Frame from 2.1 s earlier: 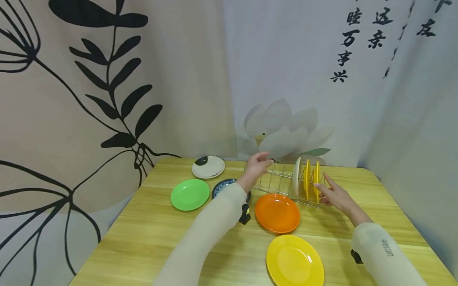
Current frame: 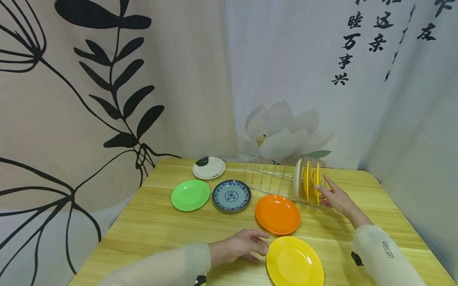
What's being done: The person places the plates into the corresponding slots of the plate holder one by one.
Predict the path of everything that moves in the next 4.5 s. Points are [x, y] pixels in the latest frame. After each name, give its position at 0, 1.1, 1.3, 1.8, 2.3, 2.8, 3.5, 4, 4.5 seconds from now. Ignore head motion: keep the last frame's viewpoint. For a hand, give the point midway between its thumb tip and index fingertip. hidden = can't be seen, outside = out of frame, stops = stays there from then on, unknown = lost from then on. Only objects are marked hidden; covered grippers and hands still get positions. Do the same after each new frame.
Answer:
yellow plate: [295, 264] [296, 262] [298, 262] [297, 261] [293, 257] [287, 239] [269, 196] [268, 180] [269, 166]
left hand: [265, 244] [271, 248] [273, 250] [274, 249] [274, 238] [268, 219] [250, 184] [249, 171] [252, 157]

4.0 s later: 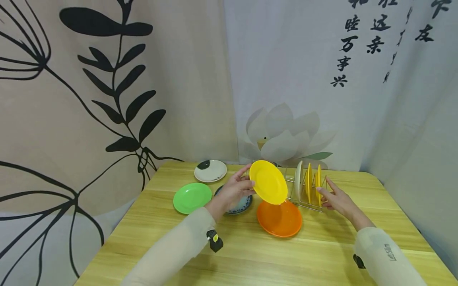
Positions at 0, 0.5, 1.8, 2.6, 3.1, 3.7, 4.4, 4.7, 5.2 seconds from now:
yellow plate: [268, 182] [270, 168] [283, 163] [289, 177] stops
left hand: [249, 173] [252, 159] [272, 152] [272, 158] [262, 166] [256, 191] [254, 210] stops

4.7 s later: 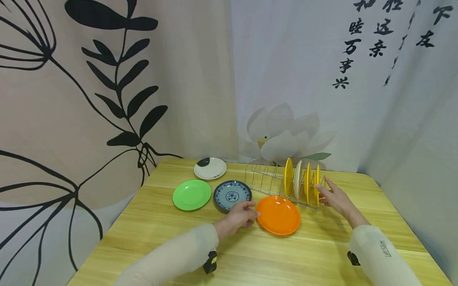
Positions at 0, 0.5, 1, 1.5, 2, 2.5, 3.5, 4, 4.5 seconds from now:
orange plate: [278, 215] [278, 215] [278, 215] [281, 215] [286, 217] [286, 217] [297, 219] [289, 221] [281, 221]
left hand: [253, 209] [254, 210] [255, 210] [259, 212] [262, 212] [262, 210] [274, 214] [268, 213] [259, 209]

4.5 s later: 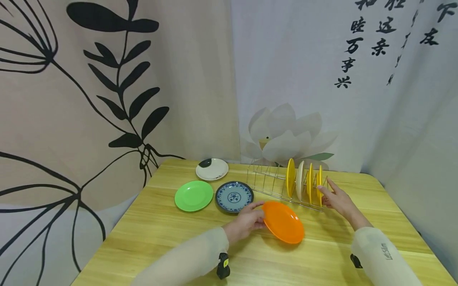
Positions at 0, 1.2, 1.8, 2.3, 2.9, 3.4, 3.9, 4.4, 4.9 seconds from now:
orange plate: [283, 222] [262, 180] [266, 166] [268, 164] [273, 164] [277, 165] [281, 175] stops
left hand: [261, 210] [243, 170] [248, 156] [253, 153] [259, 152] [267, 153] [269, 159] [256, 158] [232, 169]

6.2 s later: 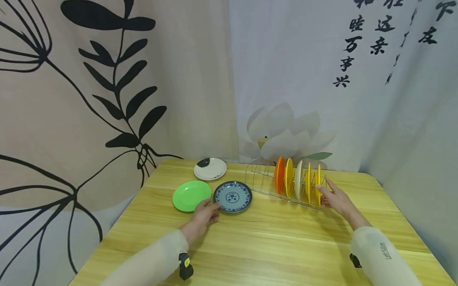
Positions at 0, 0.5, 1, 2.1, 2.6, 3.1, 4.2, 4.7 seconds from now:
blue patterned plate: [233, 197] [232, 197] [232, 195] [234, 195] [232, 194] [226, 190] [225, 172] [233, 161]
left hand: [212, 201] [213, 200] [215, 196] [217, 194] [215, 191] [210, 186] [207, 168] [216, 157]

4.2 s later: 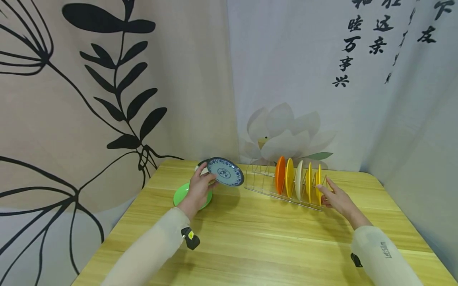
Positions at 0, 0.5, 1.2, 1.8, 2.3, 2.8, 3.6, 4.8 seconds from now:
blue patterned plate: [225, 172] [233, 161] [249, 158] [256, 158] [265, 161] [271, 173] stops
left hand: [207, 168] [216, 157] [232, 153] [241, 150] [253, 151] [262, 156] [246, 153] [164, 183]

